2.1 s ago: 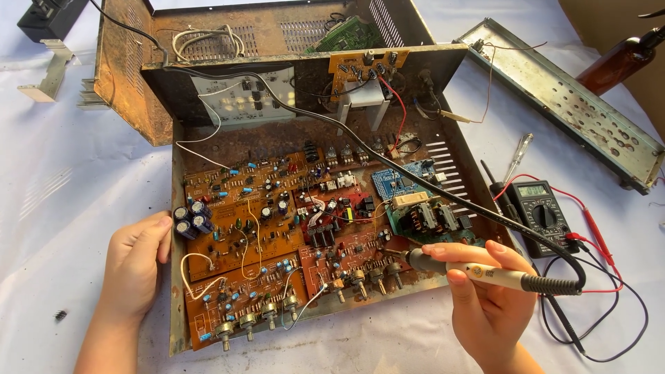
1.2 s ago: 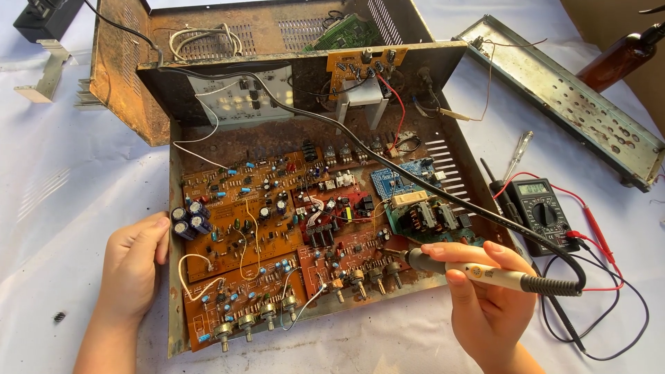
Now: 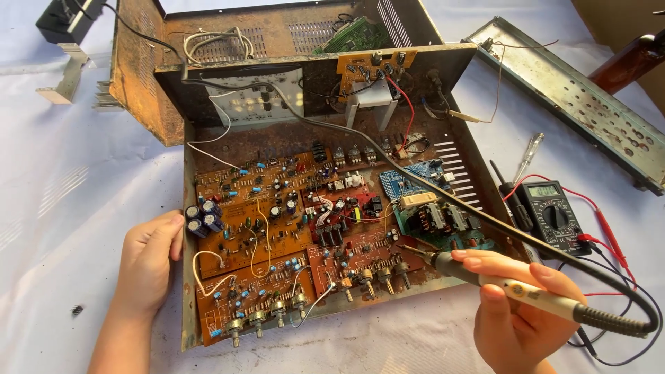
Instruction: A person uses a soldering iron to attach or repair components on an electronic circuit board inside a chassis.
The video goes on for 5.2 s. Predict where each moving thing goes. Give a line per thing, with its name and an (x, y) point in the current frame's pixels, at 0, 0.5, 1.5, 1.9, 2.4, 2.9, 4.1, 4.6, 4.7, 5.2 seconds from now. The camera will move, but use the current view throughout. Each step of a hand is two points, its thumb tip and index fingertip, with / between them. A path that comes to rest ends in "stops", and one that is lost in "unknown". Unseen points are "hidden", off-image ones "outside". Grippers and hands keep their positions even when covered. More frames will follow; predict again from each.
white and grey soldering iron: (509, 288) (499, 279) (301, 263) (299, 272) (298, 266) (304, 260) (296, 267) (292, 279) (290, 281) (293, 273)
right hand: (494, 291)/(537, 273) (493, 283)/(521, 275) (281, 276)/(272, 277) (279, 284)/(272, 287) (281, 275)/(275, 278) (289, 268)/(291, 264) (276, 278)/(280, 275) (272, 287)/(272, 289) (269, 289)/(269, 291) (275, 282)/(276, 279)

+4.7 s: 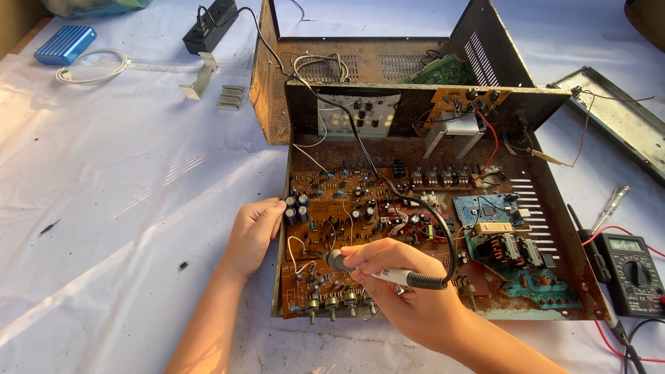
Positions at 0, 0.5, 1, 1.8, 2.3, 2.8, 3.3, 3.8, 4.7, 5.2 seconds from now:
white and grey soldering iron: (382, 272) (384, 266) (385, 267) (392, 268) (379, 287) (382, 284) (382, 282) (384, 278) (386, 274) (386, 271)
right hand: (361, 276)/(365, 276) (366, 271)/(370, 268) (365, 270)/(369, 268) (372, 272)/(377, 266) (357, 290)/(359, 285) (360, 285)/(359, 282) (360, 285)/(361, 282) (363, 281)/(366, 276) (364, 279)/(366, 273) (365, 275)/(366, 267)

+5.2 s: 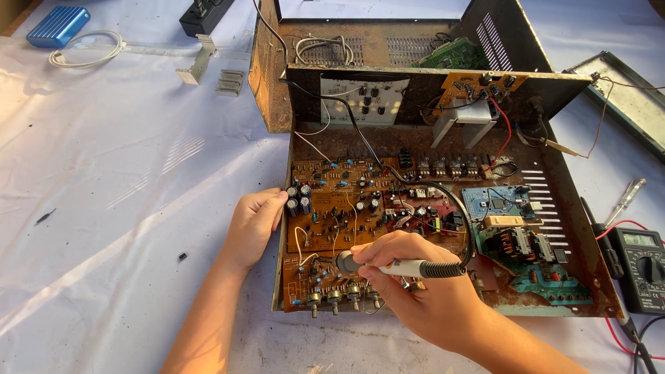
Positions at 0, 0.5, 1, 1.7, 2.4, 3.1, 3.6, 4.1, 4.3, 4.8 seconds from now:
white and grey soldering iron: (393, 267) (393, 266) (393, 267) (393, 268) (389, 280) (386, 279) (388, 272) (435, 264) (510, 269) (471, 299)
right hand: (371, 271)/(372, 263) (371, 270)/(374, 262) (371, 272)/(375, 264) (371, 272)/(374, 264) (365, 284)/(365, 276) (363, 284)/(364, 278) (368, 279)/(366, 268) (403, 269)/(406, 255) (486, 256)/(466, 280) (441, 308)/(447, 320)

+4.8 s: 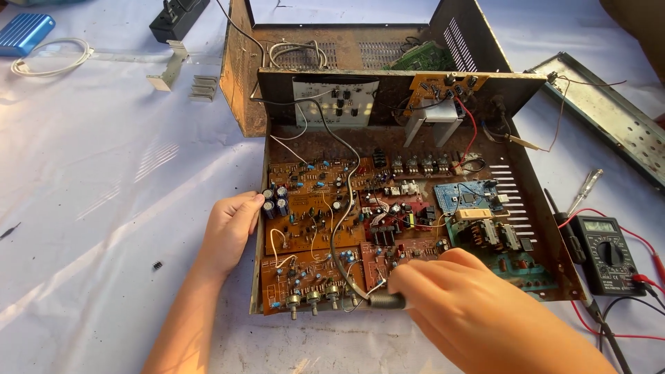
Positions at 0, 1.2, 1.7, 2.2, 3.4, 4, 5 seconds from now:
white and grey soldering iron: (442, 289) (440, 270) (456, 266) (448, 260) (516, 286) (522, 302) (520, 299)
reddish circuit board with four knobs: (405, 259) (409, 266) (411, 270) (406, 271) (412, 272) (410, 273) (422, 270)
right hand: (414, 300)/(420, 310) (426, 285)/(403, 293) (436, 281)/(419, 292) (428, 273)/(422, 278) (459, 296)/(453, 286) (459, 305)/(452, 271) (459, 315)/(469, 295)

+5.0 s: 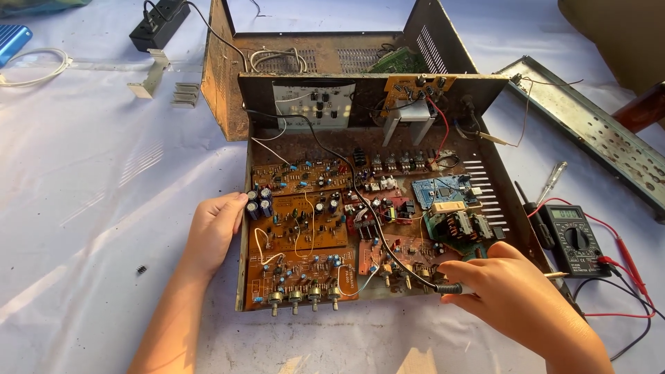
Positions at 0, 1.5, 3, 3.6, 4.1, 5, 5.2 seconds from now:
white and grey soldering iron: (497, 283) (488, 290) (531, 290) (542, 210) (502, 221) (513, 229) (513, 228)
right hand: (442, 301)/(450, 282) (445, 306)/(440, 279) (530, 286)/(505, 305) (573, 187)/(551, 186) (493, 229)/(493, 223) (492, 240)/(494, 238) (492, 239)/(496, 234)

